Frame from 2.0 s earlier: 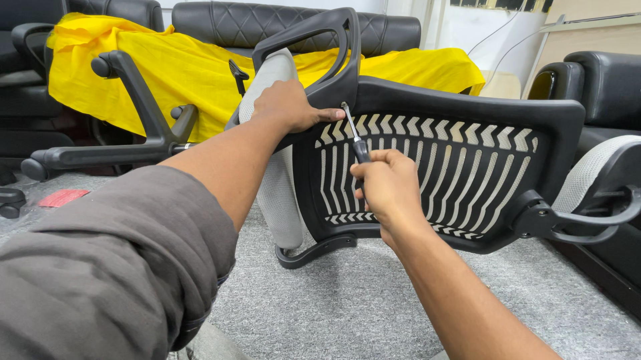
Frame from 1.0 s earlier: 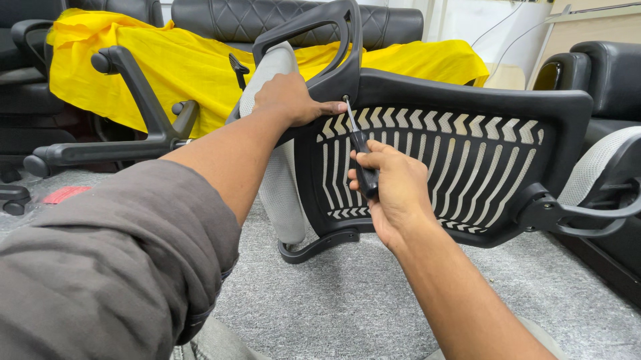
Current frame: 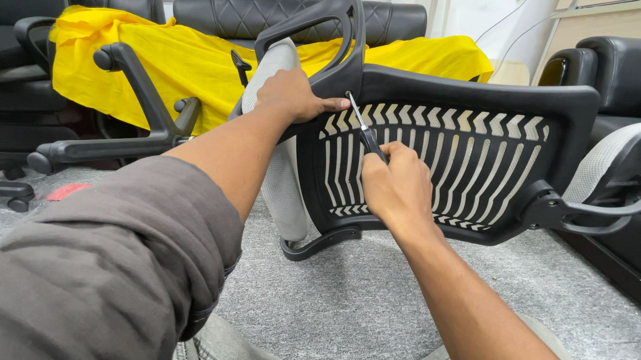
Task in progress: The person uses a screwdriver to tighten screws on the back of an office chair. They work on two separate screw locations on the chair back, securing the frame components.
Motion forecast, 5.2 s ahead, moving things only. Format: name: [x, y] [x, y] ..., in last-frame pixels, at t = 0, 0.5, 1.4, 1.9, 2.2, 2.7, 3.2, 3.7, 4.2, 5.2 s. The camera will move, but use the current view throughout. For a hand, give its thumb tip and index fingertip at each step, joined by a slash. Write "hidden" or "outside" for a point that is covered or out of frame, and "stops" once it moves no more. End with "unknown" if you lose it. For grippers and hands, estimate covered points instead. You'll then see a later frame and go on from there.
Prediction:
right hand: [373, 159]/[374, 161] [364, 162]/[376, 151] [363, 157]/[381, 137] [378, 172]/[381, 139] [382, 166]/[383, 138] [367, 149]/[379, 138] [377, 150]/[388, 136] [373, 156]/[381, 135] [383, 162]/[385, 139] [369, 158]/[375, 155]

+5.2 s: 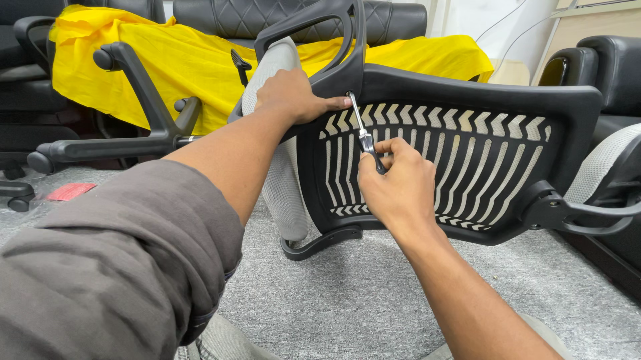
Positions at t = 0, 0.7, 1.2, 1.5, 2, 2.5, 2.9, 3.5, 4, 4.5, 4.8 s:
left hand: [351, 107]/[298, 92] [351, 106]/[299, 93] [348, 104]/[299, 91] [347, 102]/[299, 91] [348, 101]/[301, 93] [346, 103]/[301, 94] [347, 102]/[301, 93] [347, 102]/[299, 89] [347, 99]/[301, 92] [349, 98]/[297, 92] [349, 93]/[299, 94]
right hand: [369, 158]/[375, 155] [379, 149]/[365, 158] [384, 146]/[374, 157] [385, 147]/[372, 156] [369, 154]/[370, 164] [370, 144]/[369, 152] [374, 145]/[362, 149] [378, 142]/[364, 147] [384, 142]/[371, 147] [388, 144]/[371, 146] [369, 149]/[363, 155]

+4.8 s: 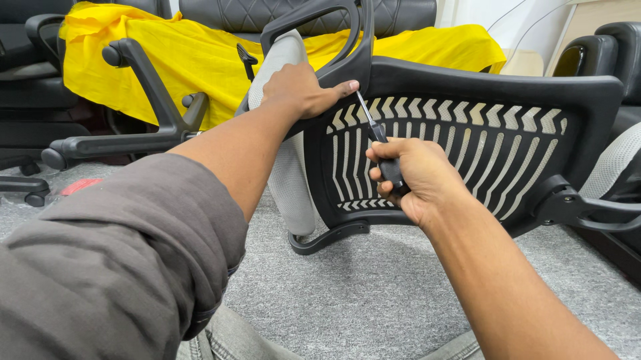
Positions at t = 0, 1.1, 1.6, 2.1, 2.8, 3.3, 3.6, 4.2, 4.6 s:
black-handled screwdriver: [381, 138] [377, 139] [385, 137] [380, 137] [377, 138] [379, 140] [386, 129] stops
right hand: [378, 144]/[371, 150] [372, 149]/[376, 158] [392, 143]/[387, 146] [375, 153]/[383, 148] [371, 149]/[375, 142] [369, 161]/[372, 156] [386, 138]/[383, 130] [392, 145]/[391, 133] [403, 133]/[394, 129]

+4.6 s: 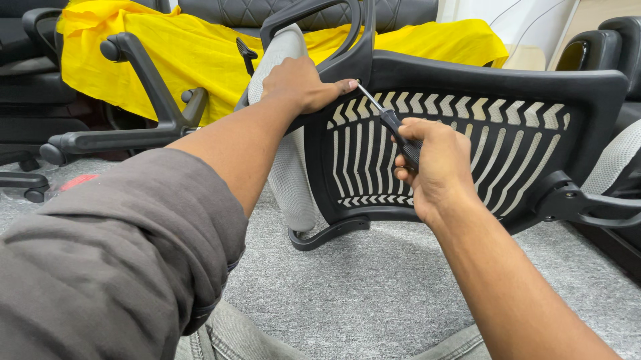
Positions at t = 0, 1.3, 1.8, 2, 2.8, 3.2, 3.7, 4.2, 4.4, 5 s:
black-handled screwdriver: [393, 123] [383, 132] [383, 123] [381, 126] [386, 126] [382, 134] [380, 138] [377, 130] stops
right hand: [406, 128]/[397, 124] [386, 153]/[387, 128] [388, 136]/[387, 131] [385, 153]/[388, 134] [390, 142]/[399, 124] [385, 159]/[390, 137] [388, 150]/[371, 156] [371, 147]/[362, 135] [372, 140]/[369, 133] [384, 158]/[391, 143]

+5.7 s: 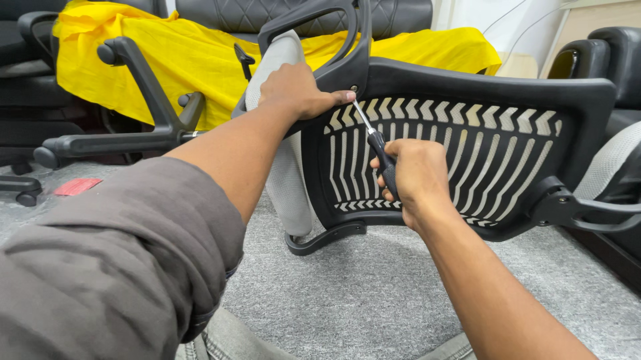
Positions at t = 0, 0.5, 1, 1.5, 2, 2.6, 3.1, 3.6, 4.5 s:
black-handled screwdriver: [378, 144] [373, 137] [375, 137] [379, 137] [381, 136] [378, 128] stops
left hand: [354, 100]/[302, 83] [353, 98]/[304, 84] [353, 101]/[304, 84] [355, 97]/[303, 83] [355, 97]/[304, 84] [354, 98]/[302, 84] [354, 96]/[301, 83] [354, 96]/[300, 82] [335, 120]/[304, 76]
right hand: [391, 145]/[375, 155] [381, 150]/[372, 148] [383, 155]/[369, 149] [390, 143]/[379, 147] [390, 138]/[388, 139] [385, 147]/[377, 147] [380, 138]/[376, 125] [358, 155]/[376, 144] [390, 148]/[392, 129]

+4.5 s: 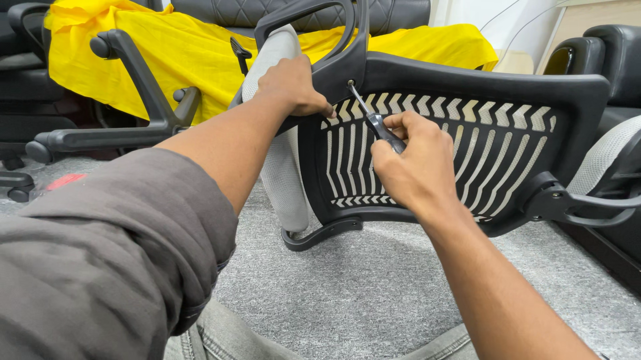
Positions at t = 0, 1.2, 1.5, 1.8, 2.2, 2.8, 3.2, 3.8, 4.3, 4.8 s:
left hand: [332, 116]/[301, 72] [345, 98]/[300, 81] [345, 99]/[300, 87] [345, 100]/[298, 86] [342, 97]/[297, 82] [338, 78]/[300, 82] [337, 75]/[299, 82] [343, 88]/[298, 84] [347, 93]/[299, 80] [349, 94]/[300, 80]
right hand: [387, 143]/[389, 125] [373, 139]/[369, 140] [382, 149]/[389, 134] [369, 142]/[364, 142] [380, 147]/[378, 136] [382, 153]/[382, 123] [386, 144]/[384, 129] [372, 146]/[387, 122] [377, 148]/[384, 126] [379, 146]/[382, 124]

